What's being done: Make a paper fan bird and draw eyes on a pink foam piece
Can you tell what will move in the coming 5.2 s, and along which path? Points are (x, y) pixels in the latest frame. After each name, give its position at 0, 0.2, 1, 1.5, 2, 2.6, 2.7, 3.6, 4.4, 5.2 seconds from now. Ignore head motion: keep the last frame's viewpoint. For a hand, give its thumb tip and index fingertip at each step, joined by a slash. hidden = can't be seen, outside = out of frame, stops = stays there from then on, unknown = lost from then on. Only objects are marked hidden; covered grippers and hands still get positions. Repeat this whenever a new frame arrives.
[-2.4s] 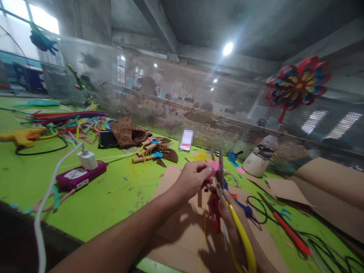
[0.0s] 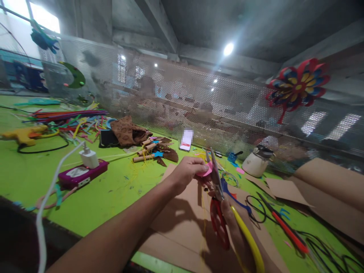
scissors with red and yellow handles: (220, 199) (220, 199) (225, 199) (227, 200) (259, 182) (270, 201) (267, 199) (276, 206) stops
pink foam oval: (206, 170) (206, 170) (204, 170) (207, 171) (216, 178) (197, 159) (193, 157) (217, 180) (220, 186) (221, 187)
left hand: (211, 171)/(209, 176) (211, 170)/(208, 176) (207, 170)/(206, 175) (211, 172)/(210, 178) (221, 179)/(219, 186) (198, 158)/(200, 160) (194, 155)/(196, 156) (223, 179)/(221, 185) (226, 184)/(226, 194) (228, 195)/(233, 191)

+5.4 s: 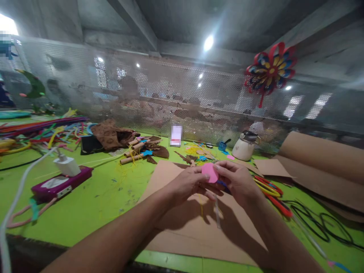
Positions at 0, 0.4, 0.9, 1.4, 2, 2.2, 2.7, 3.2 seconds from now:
pink foam oval: (210, 173) (209, 173) (219, 167) (216, 167) (213, 169) (212, 170) (210, 172) (202, 178)
brown paper tube bird with yellow string: (188, 160) (188, 160) (194, 167) (192, 164) (149, 162) stops
left hand: (214, 179)/(220, 179) (213, 178)/(212, 186) (195, 174)/(192, 173) (192, 176)/(192, 180) (150, 172)/(144, 178) (147, 175)/(141, 183) (151, 166)/(147, 173) (204, 176)/(205, 179)
right hand: (214, 167)/(214, 170) (211, 169)/(210, 174) (219, 162)/(223, 169) (217, 163)/(218, 169) (214, 165)/(217, 173) (213, 166)/(215, 172) (210, 167)/(212, 175) (201, 170)/(206, 180)

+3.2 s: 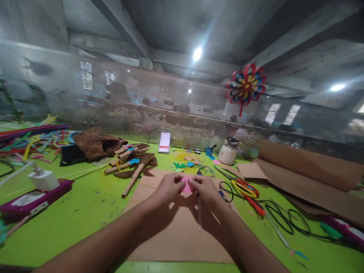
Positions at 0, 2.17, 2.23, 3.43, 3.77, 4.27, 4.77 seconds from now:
pink foam oval: (187, 186) (194, 208) (193, 205) (192, 218) stops
blue paint jar: (209, 152) (219, 142) (221, 151) (214, 202) stops
black pen with blue painted tip: (213, 147) (232, 135) (238, 142) (227, 194) stops
left hand: (189, 184)/(190, 186) (186, 211)/(192, 213) (187, 211)/(193, 212) (189, 225)/(185, 231) (187, 224)/(190, 228) (193, 224)/(194, 223) unknown
right hand: (186, 178)/(190, 188) (217, 145)/(223, 146) (220, 154)/(227, 154) (206, 240)/(200, 235) (209, 233)/(206, 232) (207, 236)/(200, 227) (201, 241)/(196, 230)

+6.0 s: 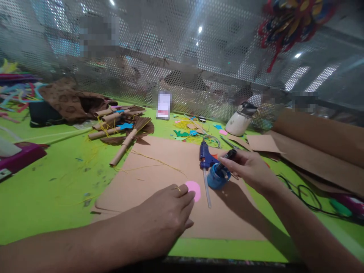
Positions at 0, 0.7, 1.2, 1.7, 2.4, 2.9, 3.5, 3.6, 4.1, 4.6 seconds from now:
black pen with blue painted tip: (226, 160) (238, 162) (240, 168) (233, 174) (223, 181) stops
left hand: (195, 221)/(195, 210) (197, 216)/(197, 205) (197, 217)/(198, 209) (194, 223)/(196, 221) (187, 232)/(197, 223) (187, 232)/(196, 222) (188, 231)/(196, 221) (188, 231)/(195, 222) (188, 231)/(197, 220) (189, 230)/(198, 218)
right hand: (221, 160)/(220, 164) (233, 163)/(230, 164) (238, 166)/(236, 168) unknown

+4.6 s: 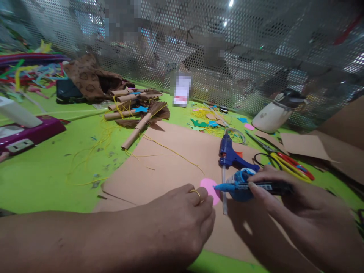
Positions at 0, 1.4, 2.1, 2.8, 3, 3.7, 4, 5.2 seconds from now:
black pen with blue painted tip: (254, 187) (252, 186) (253, 186) (249, 182) (249, 188) (246, 203) (246, 207) (246, 194)
right hand: (256, 188)/(253, 184) (256, 187)/(252, 185) (255, 187)/(252, 185) (257, 185)/(251, 180) (255, 190)/(250, 184) (247, 212)/(241, 201) (247, 215)/(237, 207) (252, 203)/(242, 191)

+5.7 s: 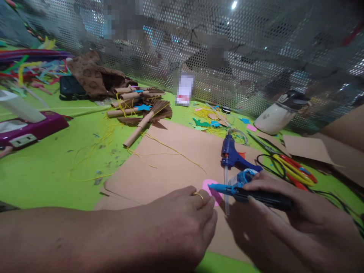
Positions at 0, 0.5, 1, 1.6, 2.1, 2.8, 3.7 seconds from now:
black pen with blue painted tip: (250, 196) (249, 195) (249, 196) (275, 190) (284, 186) (297, 179) (282, 171)
left hand: (202, 238)/(215, 226) (201, 240)/(212, 228) (200, 238)/(212, 228) (201, 241)/(211, 227) (202, 242)/(220, 229) (206, 235)/(223, 218) (208, 222)/(219, 214)
right hand: (254, 206)/(245, 194) (256, 205)/(246, 196) (255, 204)/(247, 193) (273, 199)/(269, 187) unknown

